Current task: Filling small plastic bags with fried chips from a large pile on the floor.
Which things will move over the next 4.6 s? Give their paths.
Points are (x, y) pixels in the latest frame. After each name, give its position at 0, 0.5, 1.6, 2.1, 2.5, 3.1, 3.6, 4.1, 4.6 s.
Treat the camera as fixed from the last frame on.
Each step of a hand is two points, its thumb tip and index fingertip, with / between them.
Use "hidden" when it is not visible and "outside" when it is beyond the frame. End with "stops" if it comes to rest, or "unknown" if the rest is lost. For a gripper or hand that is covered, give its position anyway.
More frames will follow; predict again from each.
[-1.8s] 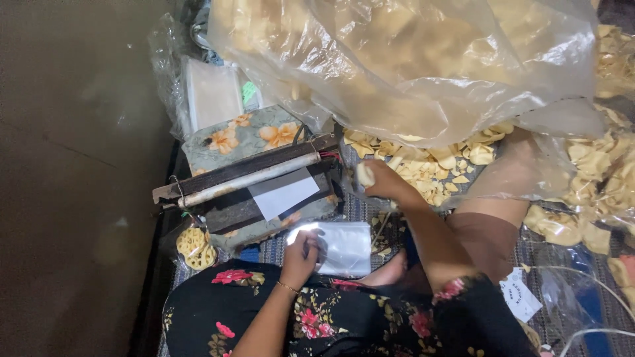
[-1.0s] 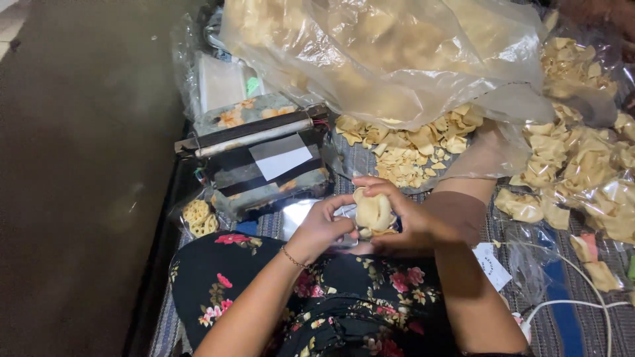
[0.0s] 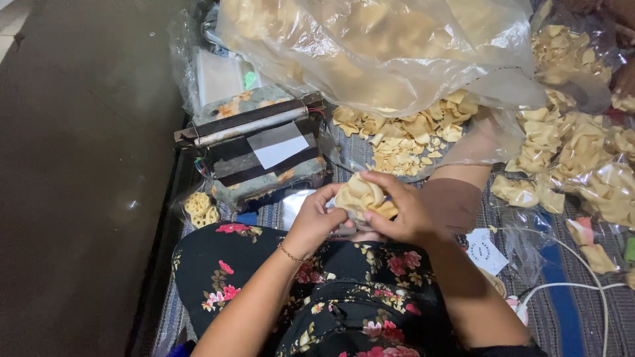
small clear plastic bag: (349, 218) (351, 214) (355, 214) (347, 210) (342, 245) (334, 212) (349, 204) (354, 277) (348, 284)
handful of curled fried chips: (363, 198) (361, 196) (358, 209) (347, 233) (339, 248) (333, 211) (343, 210) (357, 285) (346, 294)
long flat fried chip: hidden hidden hidden hidden hidden (378, 135) (368, 180) (348, 233) (352, 245)
left hand: (342, 216)/(352, 190) (348, 201)/(348, 191) (344, 214)/(354, 187) (345, 223)/(349, 188) (335, 267)/(348, 250) (337, 226)/(332, 202) (335, 231)/(335, 192) (344, 269)/(350, 254) (338, 236)/(350, 221)
right hand: (365, 221)/(361, 176) (365, 212)/(362, 176) (355, 218)/(357, 207) (353, 225)/(354, 224) (378, 157)/(377, 150) (391, 139)/(392, 134) (390, 180)/(384, 174) (371, 232)/(372, 226) (364, 243)/(364, 234)

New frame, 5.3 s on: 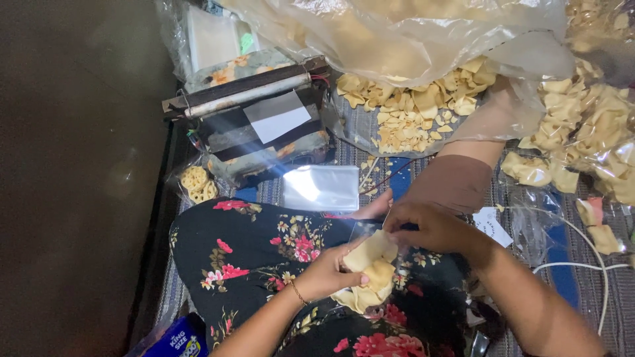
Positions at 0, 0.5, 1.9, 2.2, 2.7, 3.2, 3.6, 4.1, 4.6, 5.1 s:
small clear plastic bag: (365, 276) (355, 274) (338, 221) (337, 218) (338, 220) (336, 220) (344, 219) (335, 218) (344, 206) (358, 172)
long flat fried chip: (369, 252) (346, 254) (325, 220) (324, 216) (326, 217) (322, 215) (332, 216) (322, 210) (331, 193) hidden
left hand: (363, 283)/(370, 239) (361, 247)/(367, 222) (339, 238)/(339, 220) (339, 233)/(341, 216) (339, 234)/(340, 218) (337, 234)/(339, 217) (343, 235)/(346, 216) (335, 228)/(335, 213) (346, 211)/(343, 197) (356, 194)/(348, 154)
right hand: (395, 242)/(392, 237) (378, 245)/(377, 245) (374, 123)/(390, 104) (370, 136)/(367, 106) (366, 136)/(354, 116) (378, 134)/(364, 109) (371, 139)/(353, 127) (367, 141)/(350, 139) (368, 141)/(360, 129) (396, 124)/(393, 104)

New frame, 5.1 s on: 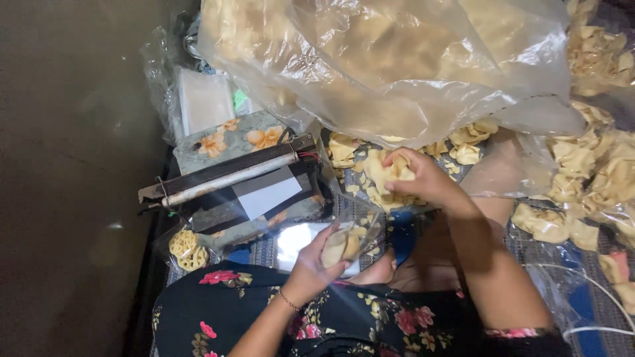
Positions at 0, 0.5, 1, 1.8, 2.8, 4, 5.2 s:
small clear plastic bag: (349, 243) (351, 251) (350, 269) (350, 334) (328, 304) (324, 289) (283, 235)
handful of fried chips: (389, 173) (380, 244) (373, 281) (359, 311) (330, 287) hidden hidden
left hand: (347, 268)/(338, 222) (344, 273)/(336, 229) (349, 298)/(337, 244) (354, 331)/(362, 286) (329, 282)/(331, 249) (289, 277)/(295, 273) (240, 217)/(241, 221)
right hand: (389, 190)/(385, 168) (402, 260)/(370, 229) (396, 294)/(375, 264) (369, 273)/(351, 265) (347, 281)/(341, 272) (365, 247)/(364, 247) (306, 194)/(303, 190)

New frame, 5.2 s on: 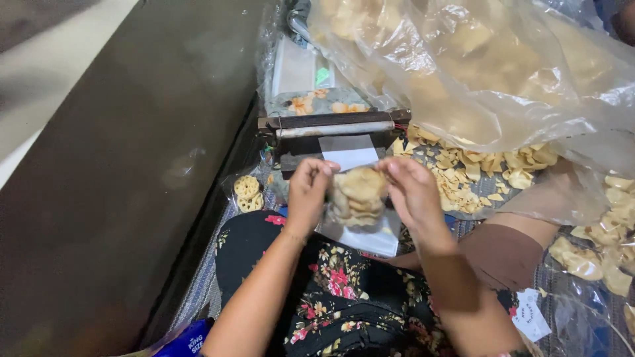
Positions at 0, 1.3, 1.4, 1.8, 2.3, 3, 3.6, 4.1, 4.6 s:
small clear plastic bag: (358, 195) (354, 209) (363, 237) (387, 281) (405, 276) (436, 270) hidden hidden hidden
left hand: (328, 169)/(328, 173) (333, 189)/(335, 191) (354, 215)/(355, 215) (373, 265)/(374, 262) (396, 268)/(389, 232) (403, 282)/(411, 230) (379, 305)/(365, 300) (354, 228)/(348, 211) (351, 229)/(344, 209)
right hand: (387, 165)/(384, 162) (379, 176)/(381, 169) (366, 205)/(369, 203) (395, 263)/(396, 260) (402, 320)/(405, 277) (461, 305)/(468, 262) (424, 220)/(421, 212) (381, 232)/(379, 224) (411, 181)/(439, 166)

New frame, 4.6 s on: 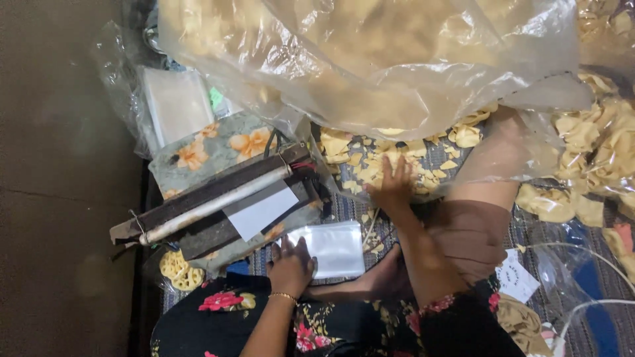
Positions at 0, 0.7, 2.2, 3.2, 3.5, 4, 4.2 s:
small clear plastic bag: hidden hidden (323, 266) (314, 339) (344, 344) (353, 337) (354, 338)
bunch of large folded chips: hidden hidden (445, 162) (454, 175) (442, 207) (386, 275) (393, 265)
left hand: (313, 261)/(300, 239) (306, 260)/(288, 239) (316, 265)/(318, 251) (310, 337)/(307, 290) (316, 337)/(337, 301) (337, 304)/(340, 299) (343, 315)/(346, 297)
right hand: (361, 184)/(385, 156) (381, 159)/(393, 138) (446, 166)/(443, 152) (456, 179)/(452, 164) (448, 221)/(436, 198) (379, 336)/(391, 266) (377, 314)/(395, 259)

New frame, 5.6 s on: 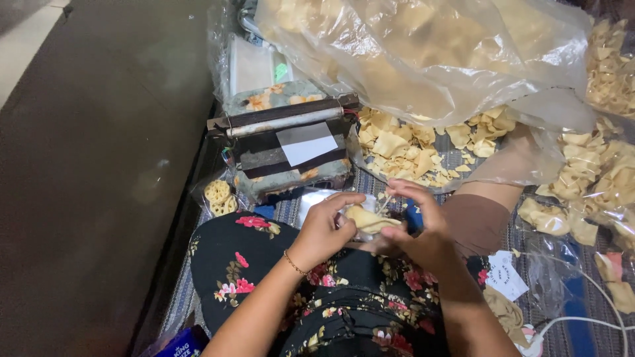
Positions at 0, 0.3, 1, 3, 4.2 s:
small clear plastic bag: (367, 224) (365, 237) (370, 253) (375, 281) (361, 228)
bunch of large folded chips: (371, 220) (366, 235) (370, 255) hidden (355, 241)
left hand: (348, 224)/(364, 198) (356, 219)/(367, 189) (355, 279)/(362, 254) (362, 280)/(369, 267) (348, 249)/(356, 221)
right hand: (378, 229)/(387, 195) (379, 229)/(370, 221) (404, 230)/(388, 224) (430, 158)/(433, 151) (460, 216)/(463, 205)

